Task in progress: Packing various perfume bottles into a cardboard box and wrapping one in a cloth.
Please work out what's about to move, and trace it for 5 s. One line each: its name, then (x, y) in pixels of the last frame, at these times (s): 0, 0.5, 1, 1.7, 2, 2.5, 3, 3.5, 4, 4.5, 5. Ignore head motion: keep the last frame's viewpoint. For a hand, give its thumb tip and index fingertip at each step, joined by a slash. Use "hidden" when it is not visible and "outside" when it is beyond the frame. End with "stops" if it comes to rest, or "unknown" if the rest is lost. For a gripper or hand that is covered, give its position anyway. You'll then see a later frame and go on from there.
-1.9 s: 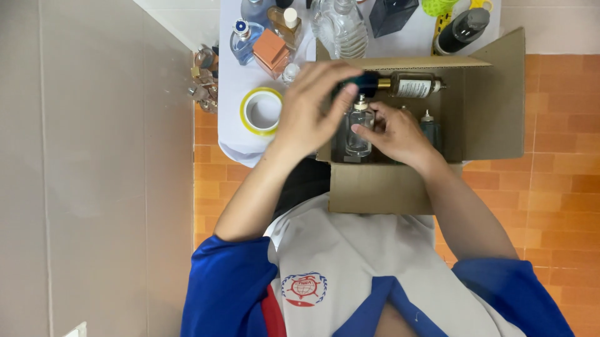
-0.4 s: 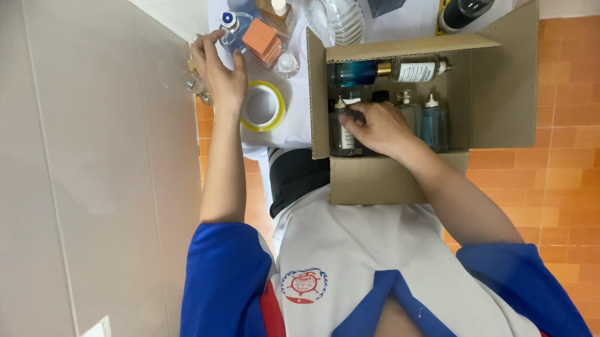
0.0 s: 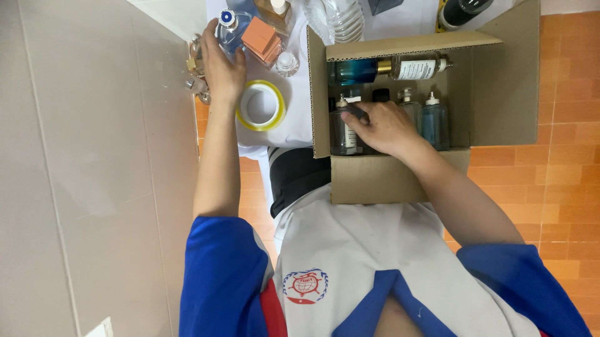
blue-tinted glass perfume bottle with silver and blue cap: (234, 31) (235, 30) (233, 29) (205, 25) (185, 11) (217, 15) (229, 31) (242, 31) (335, 46) (382, 93) (385, 96)
black and white striped cloth: hidden hidden hidden hidden hidden hidden hidden hidden outside (443, 80) (422, 87)
left hand: (236, 51)/(216, 21) (236, 46)/(220, 14) (240, 45)/(220, 13) (212, 41)/(190, 17) (187, 20)/outside (216, 31)/outside (226, 47)/(187, 3) (235, 46)/(202, 2) (326, 50)/(300, 15) (375, 92)/(353, 57) (380, 92)/(368, 57)
right hand: (344, 116)/(352, 117) (348, 115)/(351, 117) (354, 121)/(358, 120) (362, 117)/(366, 112) (402, 105)/(393, 101) outside (514, 78)/(526, 51) (515, 66)/(528, 52) (570, 68)/(582, 53) (439, 125)/(450, 95) (425, 97)/(433, 72)

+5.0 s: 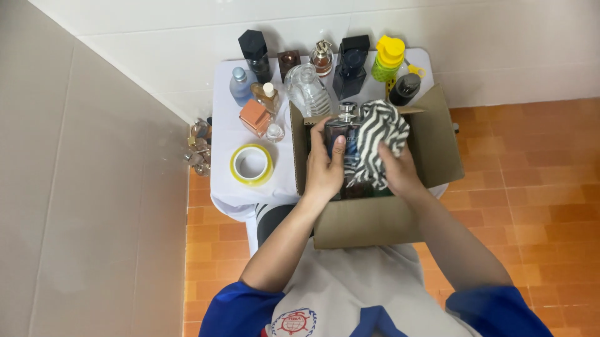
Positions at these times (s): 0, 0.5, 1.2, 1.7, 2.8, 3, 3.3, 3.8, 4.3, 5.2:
blue-tinted glass perfume bottle with silver and blue cap: (345, 137) (341, 138) (340, 135) (340, 139) (345, 144) (347, 143) (346, 142) (348, 143) (345, 148) (348, 156)
black and white striped cloth: (378, 142) (369, 146) (366, 142) (366, 147) (368, 157) (368, 157) (366, 153) (369, 148) (367, 149) (380, 153)
left hand: (342, 135)/(332, 115) (333, 134)/(328, 118) (332, 133)/(330, 114) (331, 137)/(329, 119) (357, 151)/(331, 133) (356, 148)/(335, 133) (344, 140)/(341, 126) (340, 140)/(352, 134) (328, 137)/(344, 133) (325, 136)/(344, 135)
right hand: (381, 148)/(384, 132) (364, 161)/(375, 133) (349, 157)/(370, 129) (357, 145)/(365, 144) (357, 153)/(353, 150) (359, 151)/(356, 152) (362, 147)/(362, 150) (350, 156)/(364, 141) (350, 165)/(358, 146) (373, 156)/(370, 150)

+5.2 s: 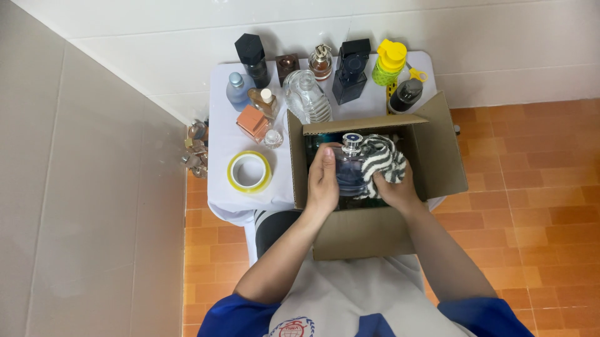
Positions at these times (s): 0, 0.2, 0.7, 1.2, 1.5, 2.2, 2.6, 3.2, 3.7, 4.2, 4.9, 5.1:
blue-tinted glass perfume bottle with silver and blue cap: (350, 168) (351, 167) (351, 164) (348, 163) (343, 157) (339, 157) (343, 160) (348, 166) (340, 158) (345, 163) stops
black and white striped cloth: (382, 163) (380, 164) (382, 161) (374, 164) (374, 160) (368, 163) (377, 166) (379, 168) (367, 170) (378, 162) stops
left hand: (326, 148)/(346, 146) (329, 147)/(347, 146) (331, 147)/(347, 142) (342, 149)/(345, 143) (354, 154)/(335, 137) (348, 150)/(324, 122) (342, 148)/(321, 119) (346, 152)/(332, 123) (340, 150)/(329, 128) (344, 155)/(335, 136) stops
right hand: (375, 166)/(372, 159) (375, 167)/(371, 161) (371, 162)/(371, 156) (359, 165)/(369, 149) (355, 175)/(364, 156) (354, 183)/(364, 157) (370, 176)/(370, 160) (372, 169)/(368, 163) (350, 190)/(357, 168) (370, 164)/(368, 159) (362, 172)/(364, 171) (366, 165)/(367, 170)

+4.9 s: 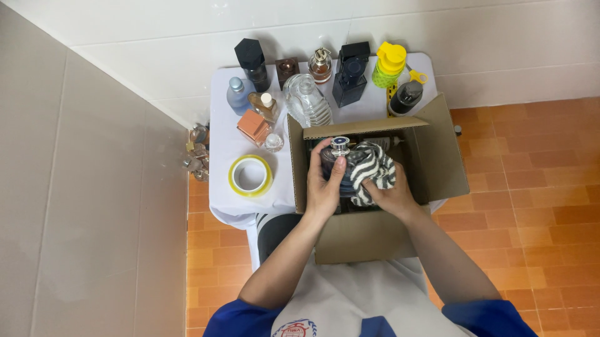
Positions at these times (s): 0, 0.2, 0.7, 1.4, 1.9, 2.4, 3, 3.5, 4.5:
left hand: (342, 158)/(331, 138) (344, 160)/(332, 141) (343, 161)/(334, 141) (345, 160)/(336, 142) (345, 160)/(336, 141) (344, 159)/(332, 140) (343, 158)/(331, 140) (356, 168)/(327, 153) (340, 163)/(330, 138)
right hand: (362, 177)/(364, 175) (366, 169)/(368, 174) (355, 187)/(363, 173) (359, 183)/(366, 177) (354, 188)/(360, 170) (364, 171)/(364, 170) (352, 188)/(361, 177) (364, 170)/(365, 176) (364, 173)/(367, 166)

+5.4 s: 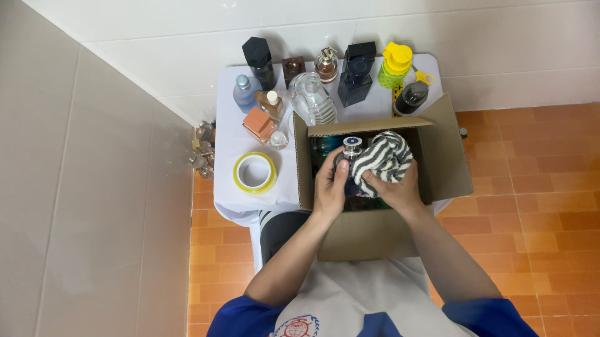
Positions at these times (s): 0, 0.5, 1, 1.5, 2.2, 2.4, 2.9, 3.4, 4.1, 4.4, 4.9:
black and white striped cloth: (382, 162) (374, 164) (380, 160) (383, 160) (381, 162) (383, 162) (371, 168) stops
left hand: (345, 161)/(352, 145) (337, 157)/(347, 144) (336, 158)/(349, 146) (339, 160)/(352, 148) (335, 161)/(347, 151) (333, 159)/(345, 150) (332, 154)/(346, 144) (336, 155)/(348, 148) (339, 149)/(351, 142) (357, 156)/(353, 144) (354, 156)/(345, 140)
right hand: (365, 169)/(377, 156) (355, 178)/(378, 150) (370, 168)/(378, 154) (373, 161)/(384, 146) (368, 163)/(382, 148) (372, 162)/(377, 152) (353, 179)/(374, 151) (362, 173)/(374, 152) (361, 180)/(375, 158) (365, 166)/(377, 150) (358, 176)/(371, 158)

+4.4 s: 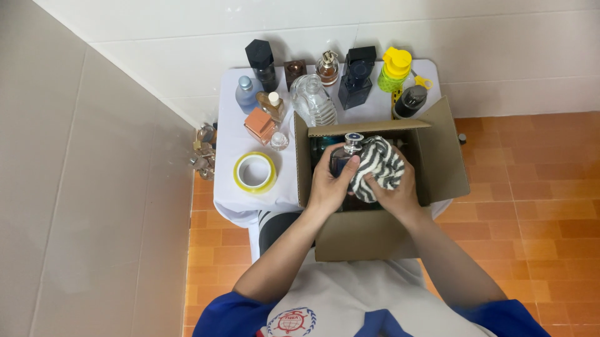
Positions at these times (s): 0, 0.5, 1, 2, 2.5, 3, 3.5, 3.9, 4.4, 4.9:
blue-tinted glass perfume bottle with silver and blue cap: (347, 160) (346, 159) (345, 161) (347, 172) (348, 168) (349, 167) (347, 168) (347, 173) (347, 169) (348, 167)
left hand: (357, 158)/(352, 146) (353, 157)/(345, 142) (342, 156)/(342, 145) (360, 175)/(344, 147) (361, 176)/(346, 143) (358, 173)/(355, 149) (360, 171)/(354, 160) (354, 168)/(352, 164) (357, 171)/(346, 158) (360, 167)/(355, 155)
right hand: (364, 168)/(376, 152) (357, 177)/(371, 160) (361, 183)/(366, 174) (356, 180)/(363, 177) (357, 187)/(359, 166) (362, 182)/(370, 164) (362, 178)/(365, 175) (373, 174)/(370, 176) (357, 187)/(363, 180) (365, 174)/(366, 180)

